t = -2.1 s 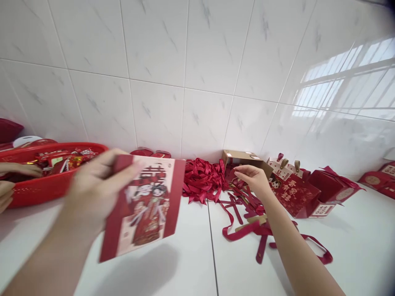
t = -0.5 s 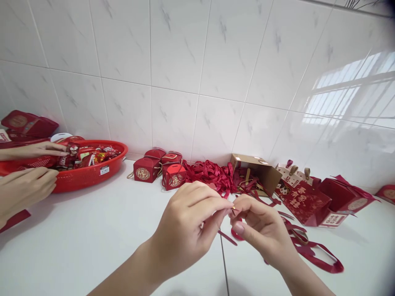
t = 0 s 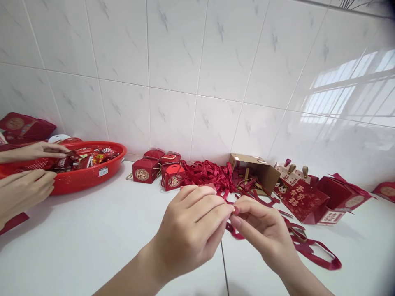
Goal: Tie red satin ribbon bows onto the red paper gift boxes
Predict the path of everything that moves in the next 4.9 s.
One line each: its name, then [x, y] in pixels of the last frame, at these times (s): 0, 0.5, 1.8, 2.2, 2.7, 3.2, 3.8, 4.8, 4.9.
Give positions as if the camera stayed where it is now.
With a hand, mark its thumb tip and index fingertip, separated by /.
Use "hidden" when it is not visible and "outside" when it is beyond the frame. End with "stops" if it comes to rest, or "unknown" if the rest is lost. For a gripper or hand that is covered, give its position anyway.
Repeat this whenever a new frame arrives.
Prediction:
red gift box with cartoon couple: [199, 187] [199, 187] [199, 187] [199, 187] [199, 187] [199, 209] [224, 213] [231, 232] [236, 231]
dark red handle strap: [231, 222] [229, 221] [226, 229] [220, 238] [213, 248] [244, 210] [217, 219] [223, 223] [225, 226]
small gold fastener: [235, 210] [232, 210] [229, 207] [233, 206] [233, 217] [245, 199] [231, 212] [233, 207] [236, 211]
left hand: [225, 213]/[237, 213] [222, 210]/[232, 211] [221, 205]/[228, 210] [233, 205]/[233, 217] [239, 217]/[231, 242] [200, 190]/[195, 191] [219, 200]/[213, 173] [223, 204]/[227, 209] [224, 207]/[229, 213]
right hand: [232, 220]/[228, 222] [232, 219]/[231, 225] [232, 213]/[234, 227] [242, 214]/[235, 204] [237, 229]/[238, 224] [250, 206]/[252, 205] [235, 211]/[235, 212] [238, 208]/[252, 201] [236, 211]/[249, 198]

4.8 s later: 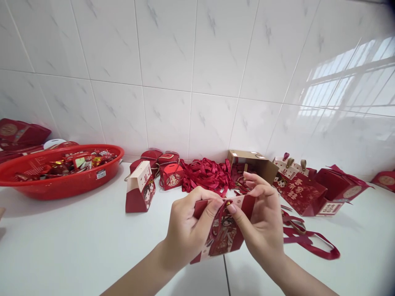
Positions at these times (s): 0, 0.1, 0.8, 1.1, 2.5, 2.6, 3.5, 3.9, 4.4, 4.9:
red gift box with cartoon couple: [222, 229] [226, 228] [234, 217] [233, 214] [219, 231] [219, 231] [224, 220] [232, 223] [234, 219] [223, 219]
dark red handle strap: [218, 220] [220, 223] [224, 206] [223, 204] [205, 225] [205, 226] [215, 237] [218, 246] [210, 220] [210, 210]
small gold fastener: [228, 204] [231, 208] [237, 199] [237, 198] [212, 218] [212, 220] [223, 230] [230, 236] hidden hidden
left hand: [218, 201]/[222, 206] [219, 204]/[223, 210] [212, 202]/[211, 206] [206, 198]/[203, 190] [204, 214]/[206, 225] [205, 215]/[210, 224] [217, 227]/[229, 219] [218, 250]/[232, 231] [212, 220]/[221, 209] [199, 209]/[219, 199]
right hand: [234, 204]/[247, 197] [231, 208]/[243, 194] [237, 203]/[248, 201] [238, 201]/[249, 199] [219, 229]/[228, 226] [218, 232]/[227, 229] [233, 233]/[247, 245] [242, 248]/[250, 258] [235, 228]/[247, 228] [223, 218]/[214, 212]

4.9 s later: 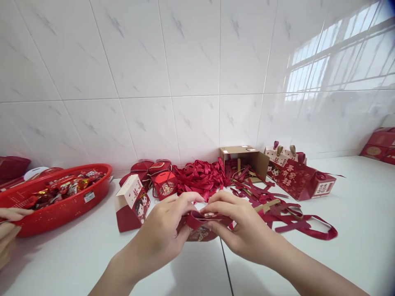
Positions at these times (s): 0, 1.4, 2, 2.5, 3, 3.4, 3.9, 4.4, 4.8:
red gift box with cartoon couple: [207, 227] [200, 248] [204, 260] [211, 258] [215, 263] [213, 260] [197, 247] [204, 184] [208, 187]
dark red handle strap: [196, 219] [199, 207] [197, 202] [205, 205] [206, 209] [199, 209] [190, 208] [189, 224] [210, 241]
small gold fastener: hidden hidden [204, 212] hidden hidden hidden [191, 216] [203, 207] [205, 212]
left hand: [185, 219]/[203, 205] [202, 212]/[203, 220] [198, 204]/[200, 208] [204, 209]/[211, 214] [206, 211]/[215, 212] [200, 205]/[204, 208] [190, 202]/[194, 202] [173, 222]/[186, 235] [194, 230]/[212, 251]
right hand: [210, 224]/[200, 220] [209, 218]/[211, 217] [207, 218]/[208, 205] [199, 232]/[209, 220] [200, 235]/[207, 225] [201, 225]/[206, 220] [209, 230]/[204, 223] [232, 203]/[217, 199] [233, 212]/[218, 215]

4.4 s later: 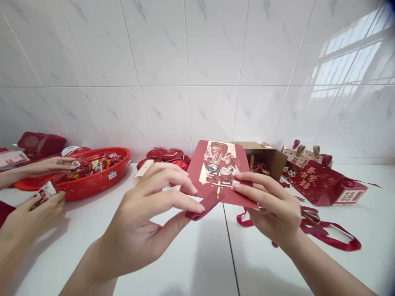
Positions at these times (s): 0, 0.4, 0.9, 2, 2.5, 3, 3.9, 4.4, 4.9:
red gift box with cartoon couple: [221, 171] [226, 174] [230, 172] [236, 168] [239, 170] [242, 164] [313, 118] [383, 182] outside
dark red handle strap: [204, 206] [225, 225] [202, 211] [213, 217] [203, 200] [216, 207] hidden hidden hidden
small gold fastener: [218, 193] [219, 198] [220, 203] [220, 197] [218, 200] [224, 193] hidden hidden hidden
left hand: [189, 203]/[202, 215] [209, 212]/[227, 234] [176, 195]/[193, 218] [190, 204]/[210, 228] [174, 185]/[191, 198] [194, 208]/[210, 230] unknown
right hand: [247, 194]/[234, 186] [247, 203]/[234, 201] [242, 207]/[236, 209] [240, 203]/[233, 207] [235, 207]/[229, 213] [254, 202]/[236, 202] [313, 142]/[319, 131] [391, 172]/outside outside

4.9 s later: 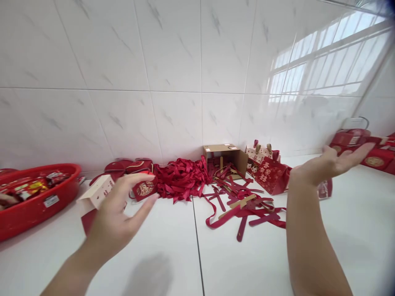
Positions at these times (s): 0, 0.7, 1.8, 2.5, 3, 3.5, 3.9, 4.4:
bunch of red satin ribbons: [180, 178] [180, 178] [180, 178] [180, 178] [180, 178] [180, 178] [181, 181] [181, 195]
left hand: [152, 195]/[149, 179] [180, 220]/[175, 208] [173, 274]/[167, 247] [183, 284]/[170, 248] [179, 228]/[175, 215] [153, 208]/[160, 210] [136, 210]/[140, 209] [127, 211]/[132, 209]
right hand: [326, 149]/[361, 129] [181, 221]/[181, 209] outside/[199, 260] outside/[203, 263] [183, 234]/[189, 214] [183, 190]/[183, 178] [189, 190]/[189, 194] [185, 219]/[182, 222]

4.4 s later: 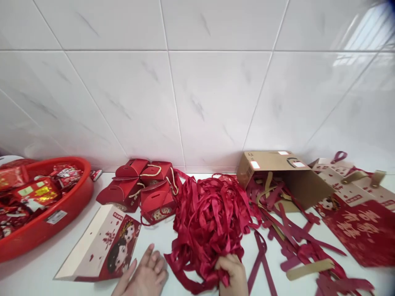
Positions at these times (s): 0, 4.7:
bunch of red satin ribbons: [210, 226] [213, 79]
right hand: [216, 270]/[213, 277] [281, 273]/[268, 261]

